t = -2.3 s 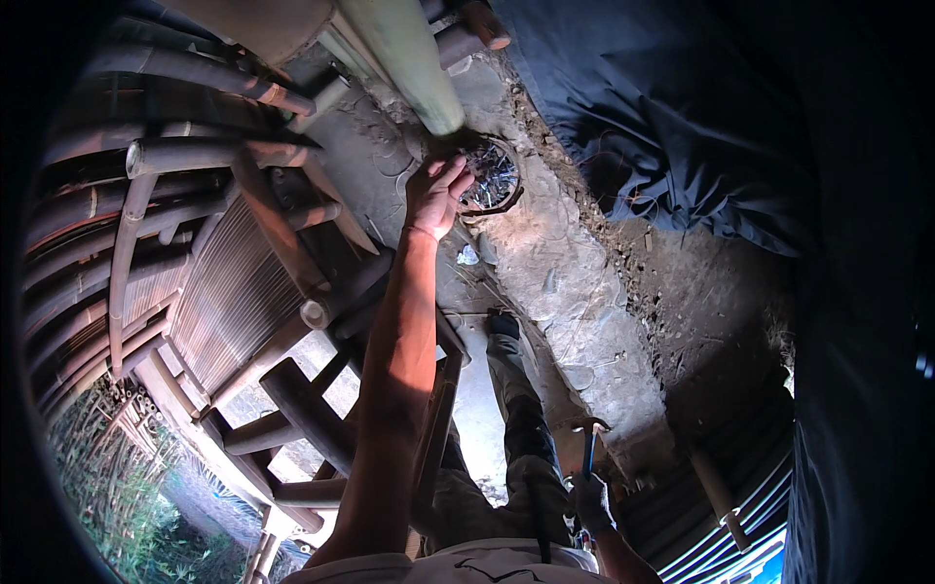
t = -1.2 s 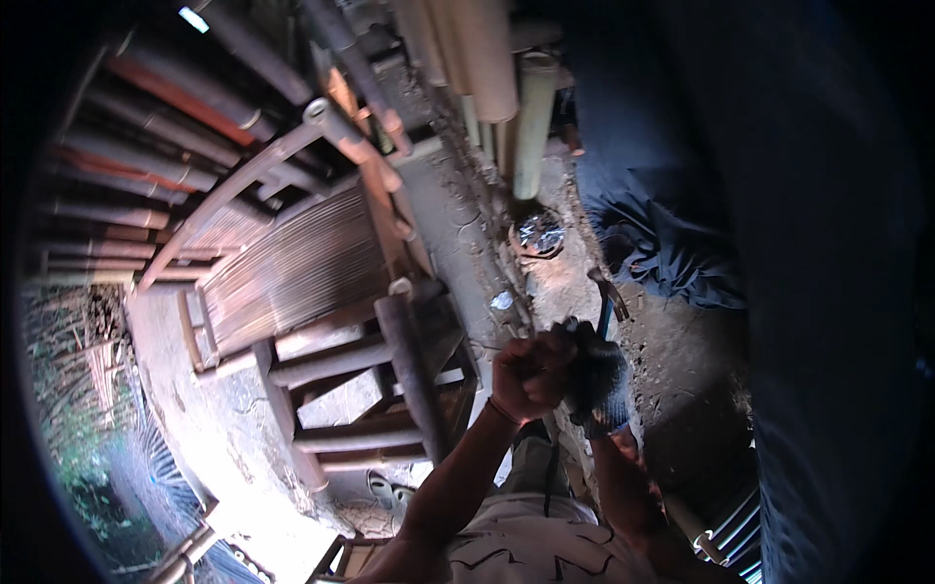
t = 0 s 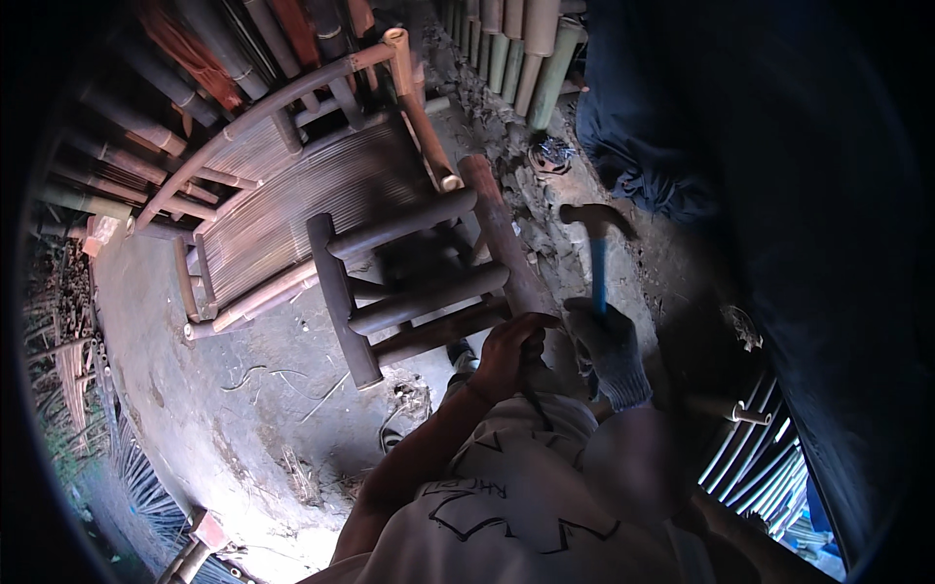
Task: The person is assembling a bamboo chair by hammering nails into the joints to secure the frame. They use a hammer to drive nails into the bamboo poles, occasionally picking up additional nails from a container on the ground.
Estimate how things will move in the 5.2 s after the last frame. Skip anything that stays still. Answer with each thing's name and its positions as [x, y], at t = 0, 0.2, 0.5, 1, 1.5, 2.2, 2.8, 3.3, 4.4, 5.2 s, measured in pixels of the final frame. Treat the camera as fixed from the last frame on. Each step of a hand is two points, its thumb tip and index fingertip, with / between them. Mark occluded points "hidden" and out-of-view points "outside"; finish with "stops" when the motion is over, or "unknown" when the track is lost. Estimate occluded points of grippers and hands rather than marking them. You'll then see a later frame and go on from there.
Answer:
claw hammer with blue handle: [598, 260] [566, 286] [574, 297] [579, 266] [558, 271] [582, 259] [569, 271] [577, 257] [574, 256] [561, 289]
left hand: [537, 327]/[556, 320] [545, 341]/[559, 329] [554, 351]/[551, 329] [534, 314]/[535, 311] [508, 285]/[505, 285] [503, 273]/[504, 273] [508, 284]/[505, 282] [528, 283]/[527, 282] [512, 273]/[510, 269] [515, 279]/[501, 261]
right hand: [574, 320]/[566, 311] [559, 336]/[558, 322] [567, 349]/[566, 353] [581, 304]/[577, 308] [574, 303]/[571, 291] [585, 309]/[581, 291] [576, 313]/[574, 304] [570, 292]/[573, 294] [578, 295]/[576, 298] [573, 312]/[573, 302]

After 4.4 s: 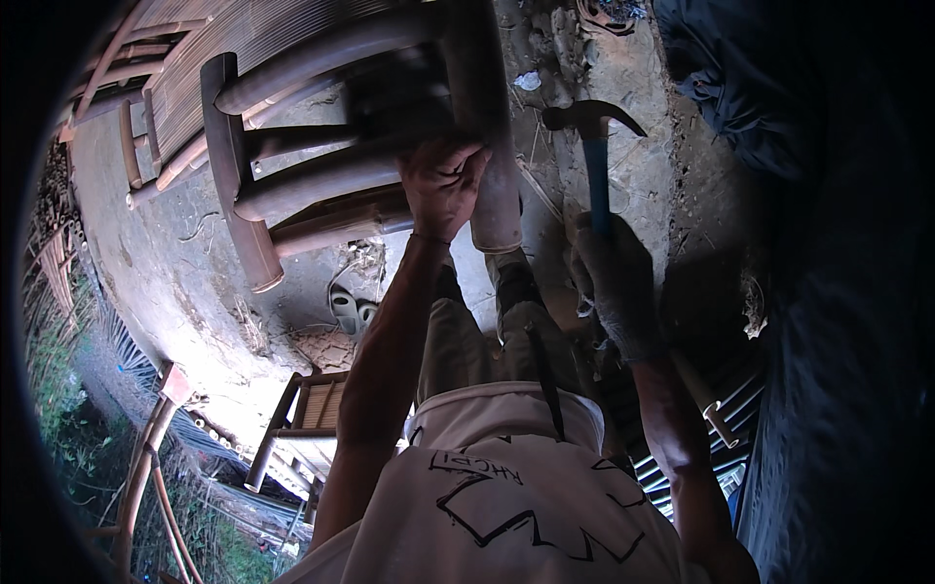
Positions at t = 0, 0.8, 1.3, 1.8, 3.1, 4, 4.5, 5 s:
claw hammer with blue handle: [596, 161] [557, 203] [571, 165] [530, 190] [562, 16] [525, 13] outside outside
left hand: [483, 154]/[479, 148] [486, 164]/[466, 132] [464, 173]/[439, 132] [468, 171]/[443, 129] [553, 120]/[546, 105] [463, 35]/[456, 40] stops
right hand: [581, 230]/[575, 229] [564, 246]/[570, 230] [559, 229]/[569, 216] [560, 232]/[565, 211] [572, 76]/[579, 91] [580, 40]/[576, 32] outside [582, 24]/[581, 21]

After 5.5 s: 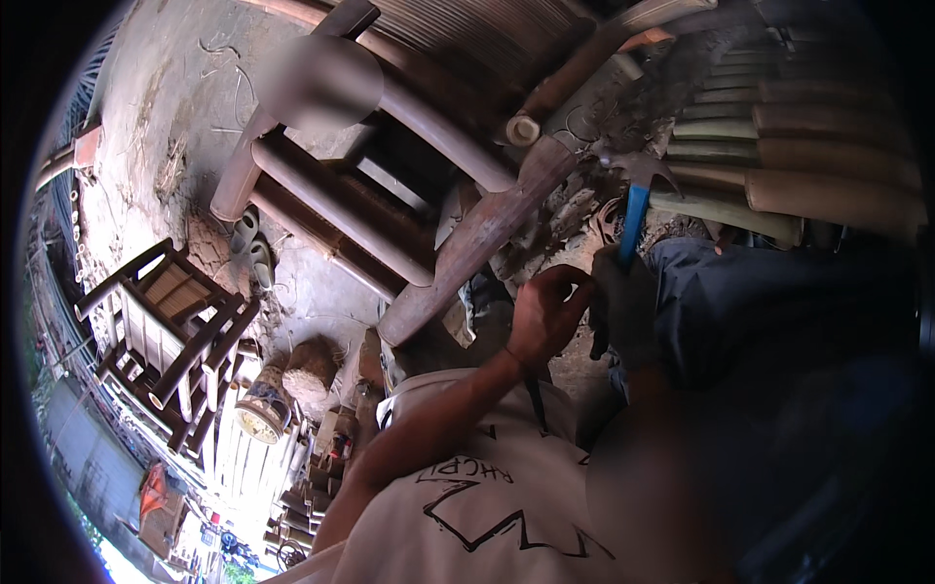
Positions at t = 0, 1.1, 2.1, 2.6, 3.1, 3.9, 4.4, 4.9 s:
claw hammer with blue handle: [637, 207] [575, 251] [577, 242] [610, 231] [564, 219] [363, 192] [233, 86] [208, 97]
left hand: [591, 290]/[585, 284] [521, 198]/[519, 190] [513, 237]/[480, 210] [516, 240]/[483, 211] [534, 287]/[508, 226] [376, 267]/[370, 227] [214, 193]/[219, 192] [236, 182]/[243, 184]
right hand: [599, 262]/[598, 262] [579, 280]/[584, 259] [582, 263]/[593, 260] [589, 253]/[601, 245] [556, 270]/[564, 252] [373, 244]/[393, 244] [255, 97]/[268, 101] [226, 90]/[241, 80]

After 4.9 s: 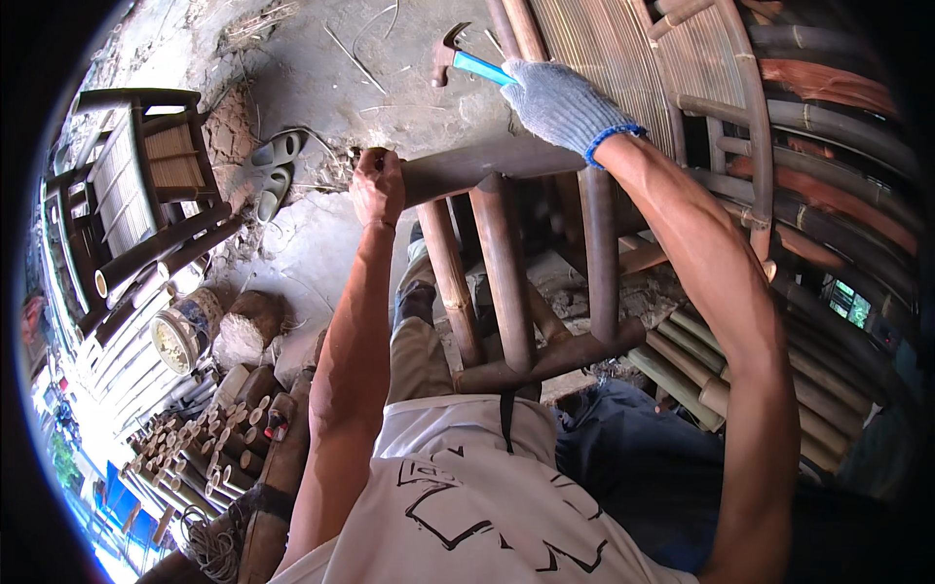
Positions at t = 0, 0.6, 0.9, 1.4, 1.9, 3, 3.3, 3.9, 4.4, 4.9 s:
claw hammer with blue handle: [475, 66] [582, 191] [548, 215] [574, 189] [568, 219] [578, 198] [550, 210] [566, 206] [535, 197] [563, 271]
left hand: [391, 152]/[386, 154] [471, 172]/[469, 166] [471, 173]/[469, 164] [473, 166]/[468, 162] [476, 170]/[473, 163] [485, 165]/[484, 158] [484, 168]/[483, 159] [458, 189]/[430, 152] [457, 186]/[433, 155] [582, 300]/[547, 260]
right hand: [506, 91]/[517, 93] [568, 241]/[572, 216] [539, 248]/[546, 232] [554, 239]/[552, 239] [536, 250]/[540, 248] [554, 248]/[549, 248] [543, 251]/[546, 241] [549, 256]/[551, 250] [535, 239]/[545, 247] [540, 325]/[547, 308]

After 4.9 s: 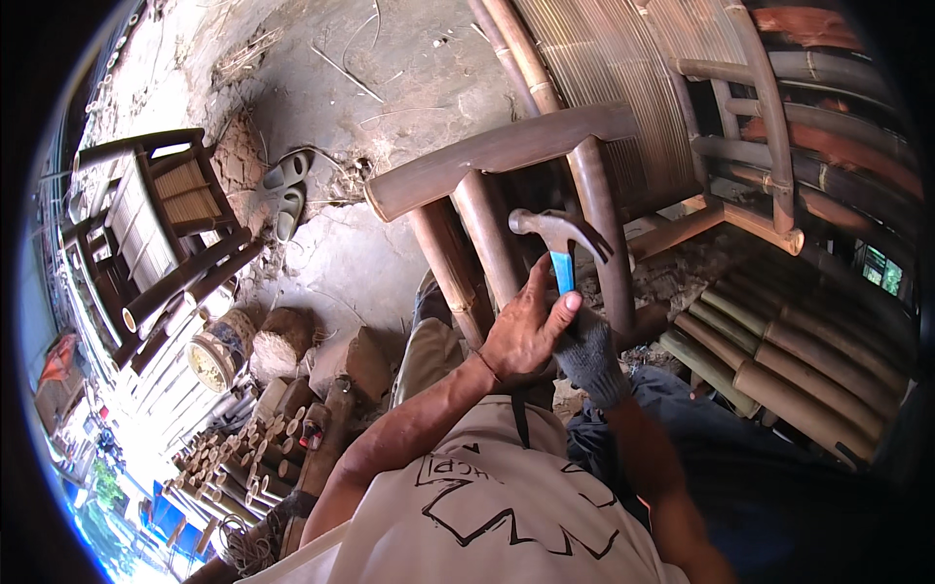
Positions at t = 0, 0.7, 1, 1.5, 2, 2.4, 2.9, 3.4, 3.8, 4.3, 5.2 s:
claw hammer with blue handle: [562, 266] [647, 197] [650, 192] [628, 169] [642, 178] [607, 168] [695, 175] [642, 172] [629, 172] [626, 163] [609, 167]
left hand: [577, 298]/[544, 256] [584, 212]/[586, 201] [564, 129]/[560, 122] [563, 132]/[561, 127] [565, 126]/[561, 120] [567, 129]/[562, 129] [585, 130]/[582, 121] [577, 128]/[578, 121] [578, 129]/[579, 121] [530, 166]/[505, 127] [529, 171]/[502, 129]
right hand: [542, 325]/[550, 307] [617, 236]/[606, 247] [624, 223]/[615, 227] [606, 212]/[611, 206] [618, 217]/[608, 222] [594, 205]/[600, 206] [659, 211]/[650, 204] [627, 220]/[621, 212] [619, 218]/[623, 200] [619, 202]/[622, 199] [602, 195]/[608, 212]

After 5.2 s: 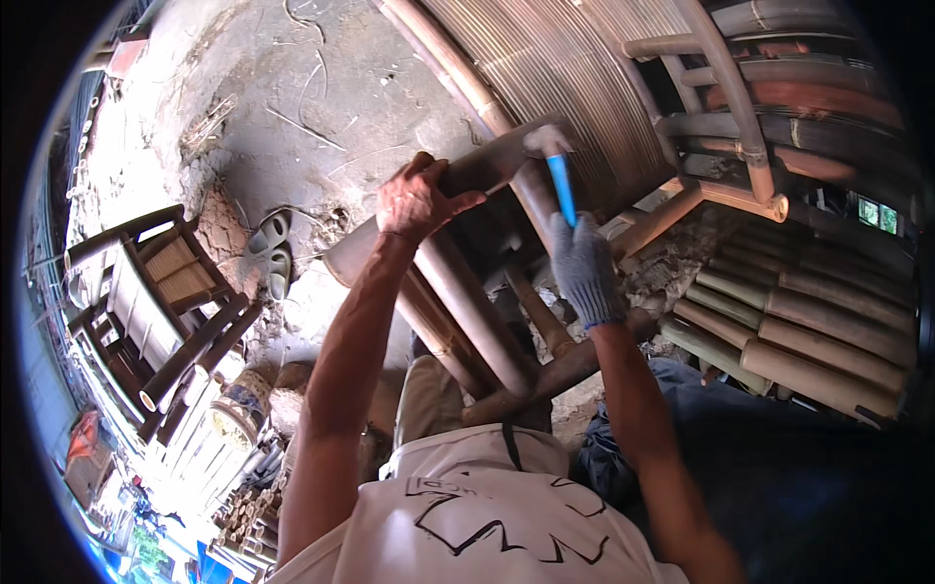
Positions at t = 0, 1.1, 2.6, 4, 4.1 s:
claw hammer with blue handle: [560, 178] [403, 245] hidden [439, 257] [421, 259]
dark bamboo chair frame: [489, 280] [493, 284] [458, 312] [372, 301] [370, 303]
left hand: [479, 201]/[446, 164] [385, 263]/[365, 224] [396, 328]/[399, 336] [375, 308]/[352, 308] [373, 300]/[345, 299]
right hand: [556, 210]/[568, 224] [413, 280]/[434, 282] [582, 382]/[565, 363] [446, 294]/[450, 284] [431, 297]/[433, 289]

